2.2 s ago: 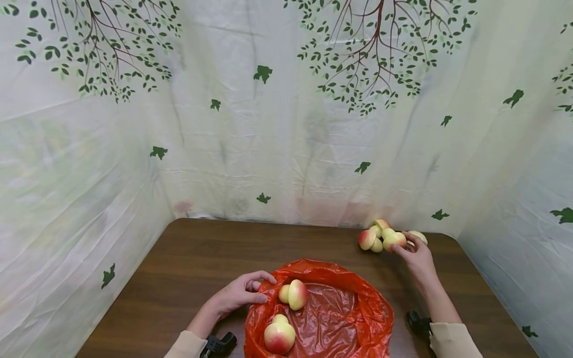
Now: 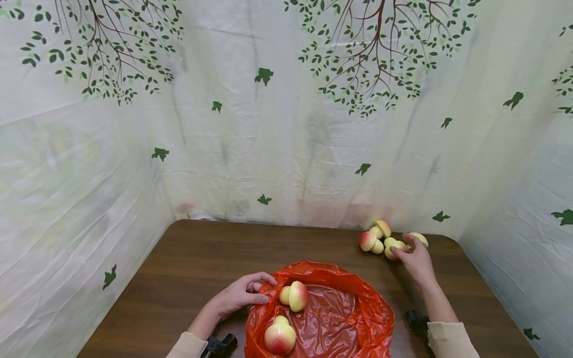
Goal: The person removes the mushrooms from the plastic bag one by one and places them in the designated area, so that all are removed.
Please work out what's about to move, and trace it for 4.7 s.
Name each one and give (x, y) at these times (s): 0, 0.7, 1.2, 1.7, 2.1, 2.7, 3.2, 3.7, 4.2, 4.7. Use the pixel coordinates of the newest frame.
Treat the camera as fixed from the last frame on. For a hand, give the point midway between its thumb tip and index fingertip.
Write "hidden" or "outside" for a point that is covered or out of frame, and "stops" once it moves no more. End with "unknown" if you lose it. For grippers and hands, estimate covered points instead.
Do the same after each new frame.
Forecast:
right hand: (389, 241) (375, 226) (346, 235) (321, 246) (304, 258) (292, 273) (287, 283) (286, 288) (285, 292) (288, 288)

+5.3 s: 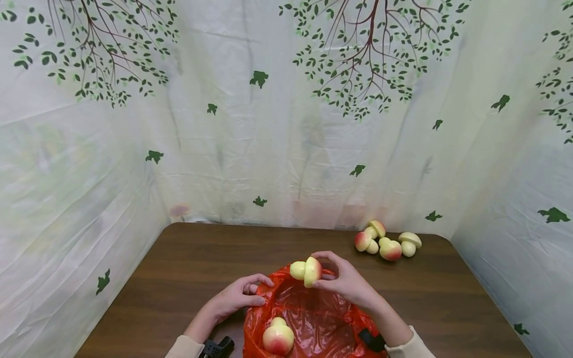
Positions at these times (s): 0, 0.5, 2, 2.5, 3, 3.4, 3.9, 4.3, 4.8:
yellow and red toy mushroom: (307, 271) (335, 248) (405, 236) (413, 243) (414, 248) (413, 251) (411, 253) stops
right hand: (304, 269) (331, 248) (400, 236) (410, 242) (411, 247) (409, 251) (408, 252) (407, 253) (411, 247)

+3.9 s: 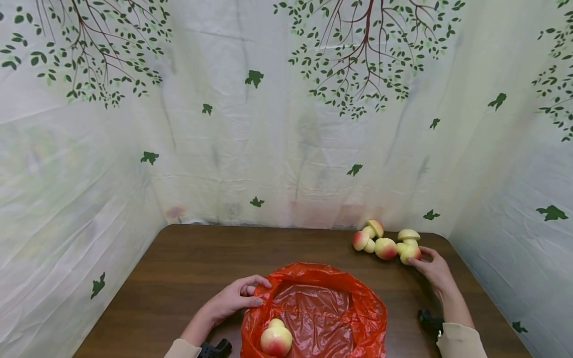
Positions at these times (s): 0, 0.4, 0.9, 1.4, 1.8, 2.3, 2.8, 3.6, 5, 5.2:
right hand: (405, 251) (405, 252) (408, 246) (404, 232) (384, 227) (344, 240) (311, 260) (272, 304) (267, 330) (267, 328)

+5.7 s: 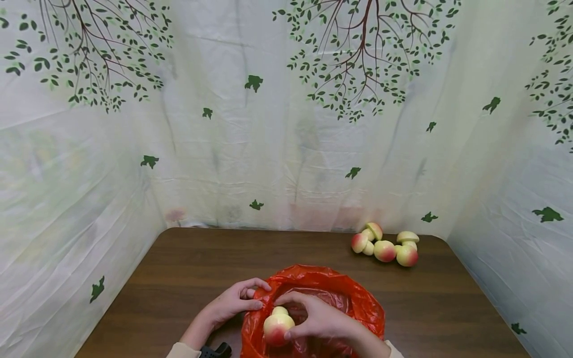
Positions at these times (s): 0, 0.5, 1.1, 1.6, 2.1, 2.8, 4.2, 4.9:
yellow and red toy mushroom: (278, 327) (294, 298) (322, 268) (337, 257) (355, 250) (368, 253) (377, 259) (379, 260)
right hand: (271, 317) (288, 289) (317, 261) (332, 252) (349, 246) (363, 249) (372, 253) (373, 255)

